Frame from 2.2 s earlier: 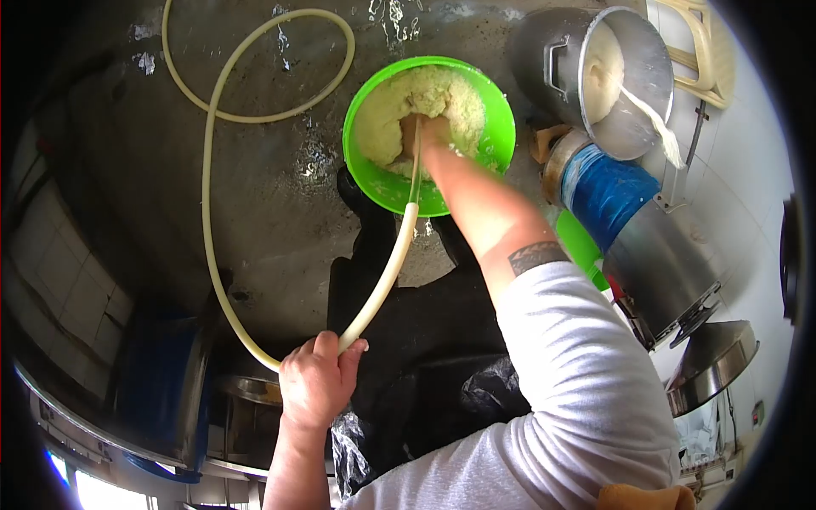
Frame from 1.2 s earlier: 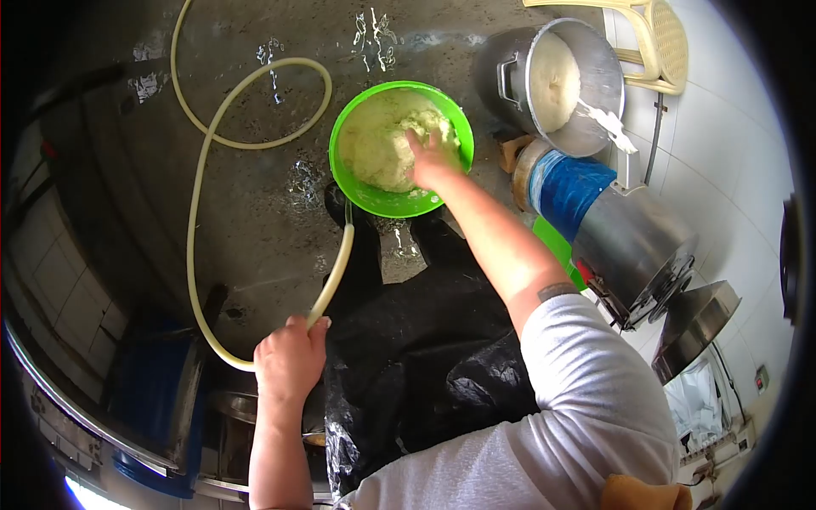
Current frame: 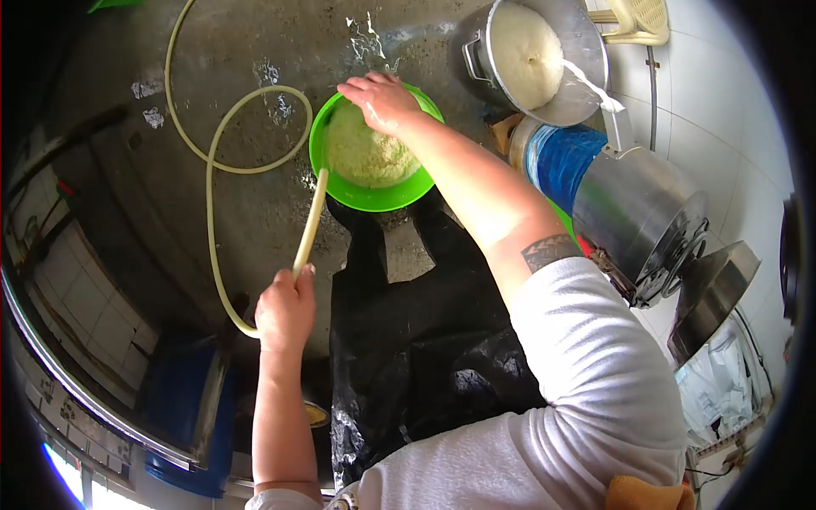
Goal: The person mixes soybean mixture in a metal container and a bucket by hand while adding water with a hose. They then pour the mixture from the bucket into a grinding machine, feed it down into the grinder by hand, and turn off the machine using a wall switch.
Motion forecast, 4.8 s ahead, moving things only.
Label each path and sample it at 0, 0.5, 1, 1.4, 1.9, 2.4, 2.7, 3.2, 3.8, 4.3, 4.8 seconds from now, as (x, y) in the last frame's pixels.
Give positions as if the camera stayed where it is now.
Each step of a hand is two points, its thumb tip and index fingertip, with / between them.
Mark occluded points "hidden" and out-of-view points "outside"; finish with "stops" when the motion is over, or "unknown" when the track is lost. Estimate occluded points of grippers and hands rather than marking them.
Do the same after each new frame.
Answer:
large green plastic bucket: (376, 147) (384, 143) (374, 145) (415, 234) (396, 362) (651, 431) (760, 369) hidden hidden hidden hidden
long cream water hose: (210, 210) (194, 231) (162, 332) (129, 367) (155, 491) (728, 461) stops
left hand: (308, 268)/(295, 291) (334, 326)/(315, 334) (142, 431)/(155, 423) (100, 414)/(112, 407) (64, 375)/(52, 378) unknown
right hand: (367, 100)/(344, 85) (423, 169)/(427, 161) (418, 188)/(424, 173) (494, 322)/(497, 292) (517, 458)/(523, 419) (682, 462)/(684, 443) (732, 393)/(738, 366) (756, 337)/(750, 316) unknown

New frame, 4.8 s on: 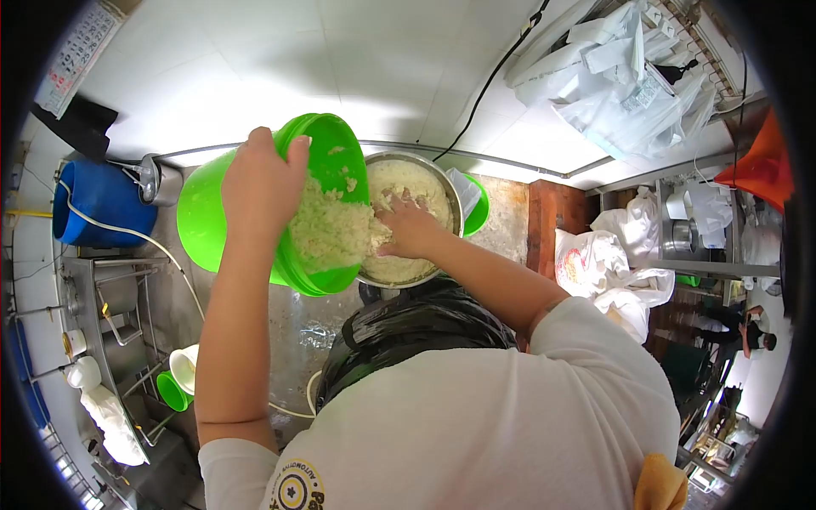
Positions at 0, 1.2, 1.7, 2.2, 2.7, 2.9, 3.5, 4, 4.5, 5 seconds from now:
large green plastic bucket: (281, 207) (367, 200) (368, 199) (385, 198) (383, 203) (383, 205) (383, 205) (385, 204) (386, 200) (353, 198)
left hand: (302, 142)/(270, 154) (352, 147)/(311, 166) (356, 148)/(304, 162) (379, 153)/(335, 161) (370, 151)/(323, 161) (371, 151)/(324, 159) (372, 152)/(325, 160) (373, 150)/(330, 161) (377, 149)/(335, 158) (394, 179)/(365, 170)
right hand: (382, 252)/(376, 207) (382, 246)/(379, 219) (392, 236)/(384, 206) (388, 254)/(375, 235) (400, 258)/(388, 226) (389, 249)/(386, 235) (399, 262)/(385, 231) (400, 252)/(395, 242) (403, 261)/(395, 239) (395, 244)/(389, 208)

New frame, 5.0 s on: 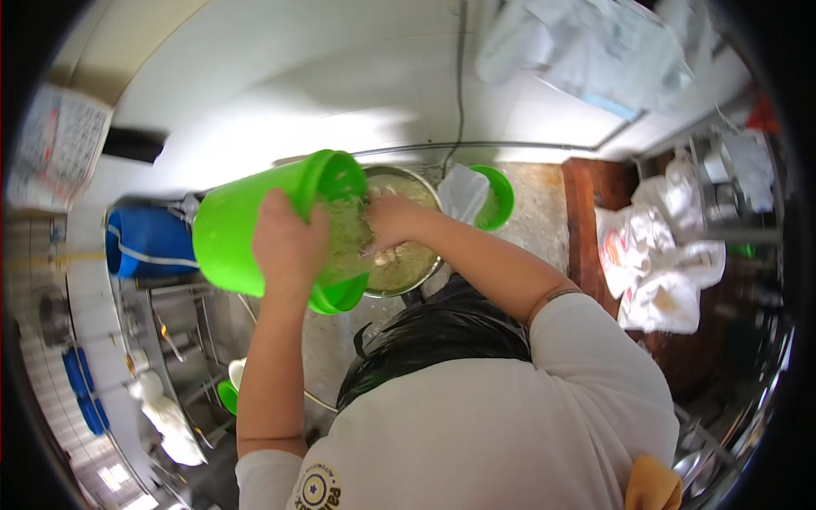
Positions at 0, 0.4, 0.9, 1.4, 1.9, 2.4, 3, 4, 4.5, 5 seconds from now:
large green plastic bucket: (283, 232) (253, 254) (243, 259) (240, 254) (242, 251) (245, 245) (244, 245) (320, 214) stops
left hand: (317, 207)/(290, 206) (287, 242)/(259, 235) (228, 231)/(213, 233) (247, 227)/(227, 225) (251, 213)/(239, 203) (251, 205)/(244, 193) (253, 203)/(243, 192) (283, 210)/(263, 205) (279, 217)/(259, 208) (277, 216)/(256, 208)
right hand: (370, 256)/(365, 222) (272, 247)/(258, 218) (324, 248)/(330, 230) (371, 262)/(362, 235) (379, 267)/(368, 232) (387, 250)/(386, 231) (394, 269)/(377, 229) (386, 255)/(386, 244) (399, 272)/(384, 236) (396, 266)/(389, 233)

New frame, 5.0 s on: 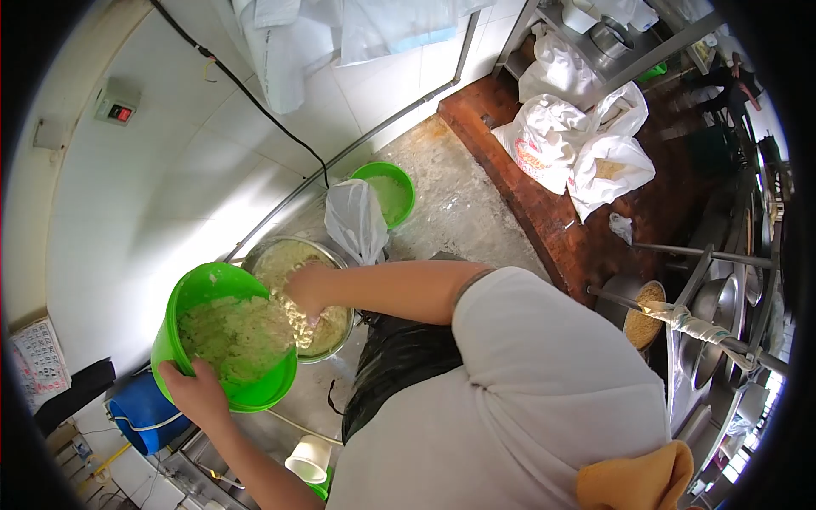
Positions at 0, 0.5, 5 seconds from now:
large green plastic bucket: (227, 337) (216, 342) (241, 359)
left hand: (192, 362)/(176, 364) (191, 361)/(178, 369) (196, 380)/(175, 379)
right hand: (320, 324)/(299, 298) (319, 319)/(298, 300) (392, 193)/(394, 194)

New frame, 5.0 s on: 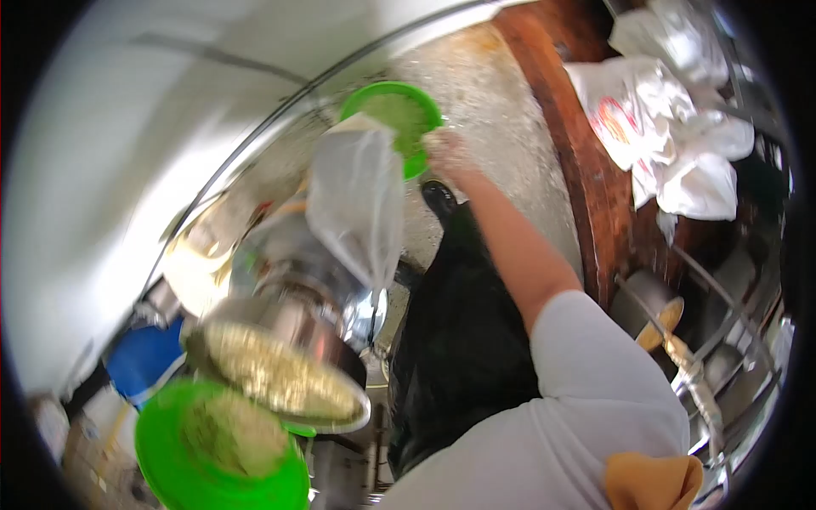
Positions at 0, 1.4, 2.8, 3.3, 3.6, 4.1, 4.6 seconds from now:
large green plastic bucket: (223, 449) (195, 509) outside outside outside outside outside
left hand: outside/(170, 500) (178, 509)/(156, 496) outside outside outside outside outside
right hand: (428, 147)/(431, 148) (209, 448)/(187, 413) (289, 401)/(260, 370) (328, 430)/(248, 398) (300, 370)/(253, 346) (262, 474)/(231, 446) (243, 455)/(221, 427)

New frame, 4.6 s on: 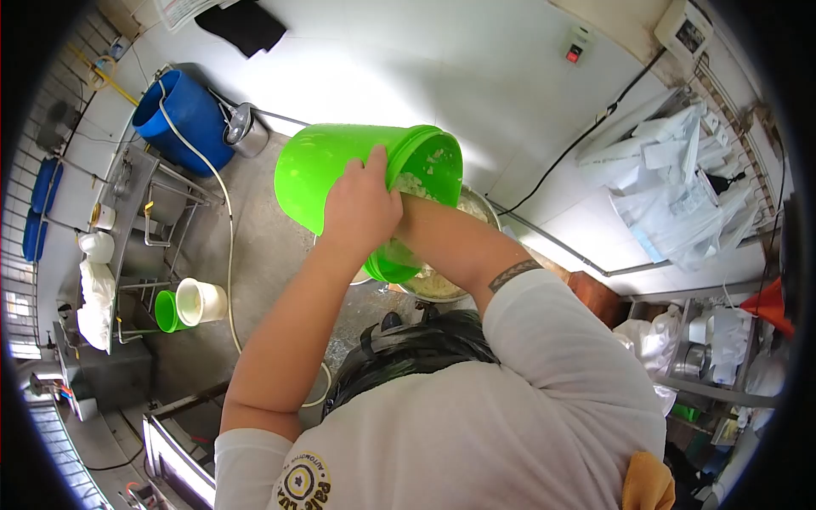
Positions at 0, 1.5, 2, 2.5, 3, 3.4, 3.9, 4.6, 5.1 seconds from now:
large green plastic bucket: (367, 194) (349, 195) (340, 203) (338, 202) (386, 202) (383, 205) (343, 212) (344, 221) (349, 228)
left hand: (389, 191)/(378, 148) (322, 183)/(308, 156) (334, 181)/(319, 159) (353, 180)/(340, 153) (438, 240)/(435, 192) (417, 191)/(403, 158) (328, 188)/(313, 165) (333, 226)/(314, 187) (399, 250)/(385, 202)
right hand: (369, 231)/(371, 210) (431, 254)/(437, 225) (422, 258)/(420, 233) (427, 266)/(422, 236) (358, 201)/(358, 179) (367, 224)/(365, 206) (444, 233)/(443, 217) (377, 223)/(372, 203) (332, 238)/(325, 225)

